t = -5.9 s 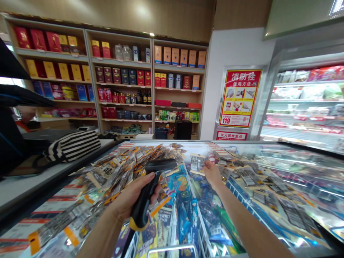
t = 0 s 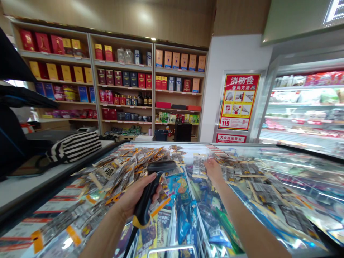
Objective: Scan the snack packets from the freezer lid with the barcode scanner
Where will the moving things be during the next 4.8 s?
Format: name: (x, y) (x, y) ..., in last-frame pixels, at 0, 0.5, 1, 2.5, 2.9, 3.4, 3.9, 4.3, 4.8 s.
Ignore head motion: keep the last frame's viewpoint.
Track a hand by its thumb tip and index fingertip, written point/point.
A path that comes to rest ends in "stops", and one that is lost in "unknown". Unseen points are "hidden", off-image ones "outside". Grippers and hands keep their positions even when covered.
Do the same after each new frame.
black and yellow barcode scanner: (150, 190) (136, 192) (122, 199) (142, 206) (124, 207) (127, 204) (144, 180) (149, 188) (155, 190)
clear snack packet with beige edges: (199, 166) (235, 160) hidden hidden hidden hidden hidden hidden hidden
clear snack packet with orange strip: (159, 199) (159, 199) (159, 199) (192, 172) (232, 170) hidden hidden hidden hidden
clear snack packet with beige edges: hidden hidden hidden hidden hidden (178, 163) (180, 162) (194, 166) (191, 168)
left hand: (157, 175)/(163, 181) (144, 177)/(148, 184) (131, 183)/(136, 190) (151, 187)/(154, 196) (135, 187)/(138, 197) (136, 185)/(141, 192) (150, 166)/(155, 174) (157, 176)/(160, 184) (163, 178)/(168, 184)
right hand: (205, 162)/(205, 161) (235, 161)/(236, 156) (161, 184)/(168, 189) (198, 170)/(199, 170) (240, 169)/(241, 164) (182, 162)/(182, 170) (187, 158)/(186, 161) (202, 162)/(200, 162) (198, 163)/(195, 163)

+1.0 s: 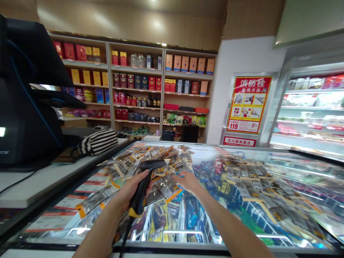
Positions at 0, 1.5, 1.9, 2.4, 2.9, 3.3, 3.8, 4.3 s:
black and yellow barcode scanner: (144, 184) (160, 190) (145, 191) (147, 190) (160, 171) (165, 178) (170, 180) (156, 175)
clear snack packet with orange strip: (169, 188) (202, 167) (239, 169) hidden hidden hidden hidden hidden
clear snack packet with beige edges: hidden hidden hidden (186, 161) (189, 160) (202, 164) (199, 166) (233, 165)
left hand: (150, 172)/(153, 179) (167, 176)/(169, 184) (154, 176)/(155, 184) (153, 175)/(158, 181) (165, 160)/(169, 167) (171, 168)/(174, 176) (177, 170)/(181, 176) (162, 164)/(164, 171)
right hand: (173, 178)/(178, 183) (206, 168)/(207, 168) (247, 169)/(248, 165) (191, 160)/(191, 167) (195, 157)/(194, 159) (210, 161)/(208, 161) (206, 161)/(203, 162) (240, 159)/(242, 155)

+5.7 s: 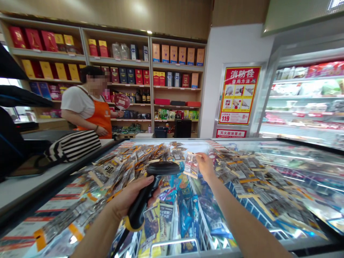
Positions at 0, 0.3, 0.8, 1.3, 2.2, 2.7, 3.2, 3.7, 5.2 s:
black and yellow barcode scanner: (147, 191) (147, 193) (146, 192) (143, 191) (140, 189) (140, 188) (136, 188) (139, 187) (142, 185)
clear snack packet with beige edges: (191, 165) (191, 165) (189, 166) (188, 166) (187, 167) (189, 168) (208, 156) hidden hidden
clear snack packet with beige edges: hidden hidden hidden hidden hidden hidden hidden (179, 155) (187, 161)
left hand: (155, 178)/(159, 186) (155, 179)/(159, 189) (153, 177)/(159, 185) (151, 175)/(157, 184) (148, 172)/(158, 178) (147, 171)/(156, 177) (145, 172)/(147, 181) (148, 172)/(151, 181) (147, 170)/(155, 174)
right hand: (197, 156)/(195, 156) (197, 157)/(195, 156) (195, 157)/(192, 156) (193, 157)/(191, 157) (192, 158)/(190, 158) (196, 157)/(192, 156) (203, 151)/(202, 151) (180, 158)/(183, 156) (192, 165)/(191, 164)

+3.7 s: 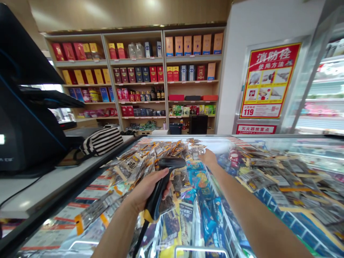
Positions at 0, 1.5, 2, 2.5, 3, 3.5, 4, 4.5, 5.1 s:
black and yellow barcode scanner: (161, 186) (164, 184) (163, 183) (164, 184) (163, 185) (168, 187) (169, 187) (168, 188) (162, 183)
clear snack packet with beige edges: (197, 153) (208, 160) (241, 153) (240, 154) hidden hidden hidden hidden hidden
clear snack packet with beige edges: hidden hidden hidden hidden (191, 156) (210, 167) (213, 159) (214, 161) (239, 150)
left hand: (169, 170)/(172, 180) (168, 168)/(177, 173) (168, 168)/(175, 175) (169, 169)/(174, 178) (169, 169)/(173, 180) (174, 171)/(179, 179) (173, 172)/(179, 183) (173, 171)/(180, 181) (166, 166)/(173, 174)
right hand: (199, 155)/(202, 154) (214, 164)/(212, 163) (244, 157)/(245, 151) (238, 161)/(237, 161) (195, 158)/(192, 155) (213, 172)/(214, 170) (217, 162)/(217, 158) (217, 164)/(217, 160) (237, 154)/(236, 153)

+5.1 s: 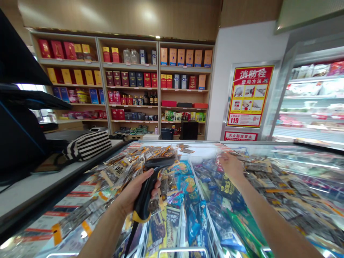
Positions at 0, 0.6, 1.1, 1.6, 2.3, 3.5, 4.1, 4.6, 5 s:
black and yellow barcode scanner: (148, 186) (146, 185) (152, 189) (156, 192) (156, 192) (157, 172) (164, 179) (168, 182) (164, 182)
clear snack packet with beige edges: hidden (164, 185) (188, 170) (200, 166) (199, 165) hidden hidden hidden hidden
clear snack packet with beige edges: hidden hidden hidden hidden hidden (176, 173) (211, 167) stops
left hand: (154, 170)/(160, 178) (150, 170)/(155, 178) (158, 173)/(164, 182) (161, 177)/(167, 186) (162, 177)/(170, 185) (161, 160)/(167, 164) (169, 168)/(176, 173) (174, 171)/(178, 177) (171, 169)/(177, 175)
right hand: (220, 159)/(220, 158) (164, 194)/(160, 186) (194, 173)/(195, 174) (204, 172)/(203, 169) (204, 172)/(202, 170) (179, 180)/(187, 185) (215, 156)/(214, 157) stops

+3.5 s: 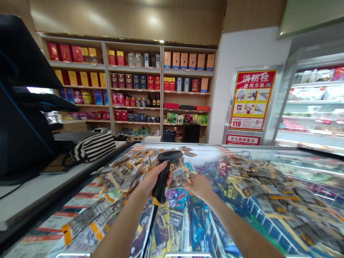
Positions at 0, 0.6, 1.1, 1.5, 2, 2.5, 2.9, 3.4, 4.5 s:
black and yellow barcode scanner: (163, 175) (171, 182) (175, 185) (171, 185) (171, 183) (164, 181) (162, 180) (166, 183) (156, 177)
clear snack packet with beige edges: (180, 176) (215, 171) (213, 171) (214, 171) (239, 166) hidden hidden hidden hidden
clear snack packet with beige edges: hidden (192, 175) (192, 175) (192, 175) (192, 175) (192, 175) (188, 174) (206, 162) hidden
left hand: (167, 163)/(173, 168) (176, 171)/(182, 177) (180, 174)/(184, 181) (178, 172)/(183, 179) (175, 172)/(182, 177) (171, 169)/(175, 178) (169, 167)/(172, 176) (172, 169)/(177, 178) (162, 165)/(164, 172)
right hand: (183, 183)/(191, 188) (219, 160)/(218, 161) (218, 161)/(217, 162) (219, 160)/(217, 162) (247, 161)/(247, 163) unknown

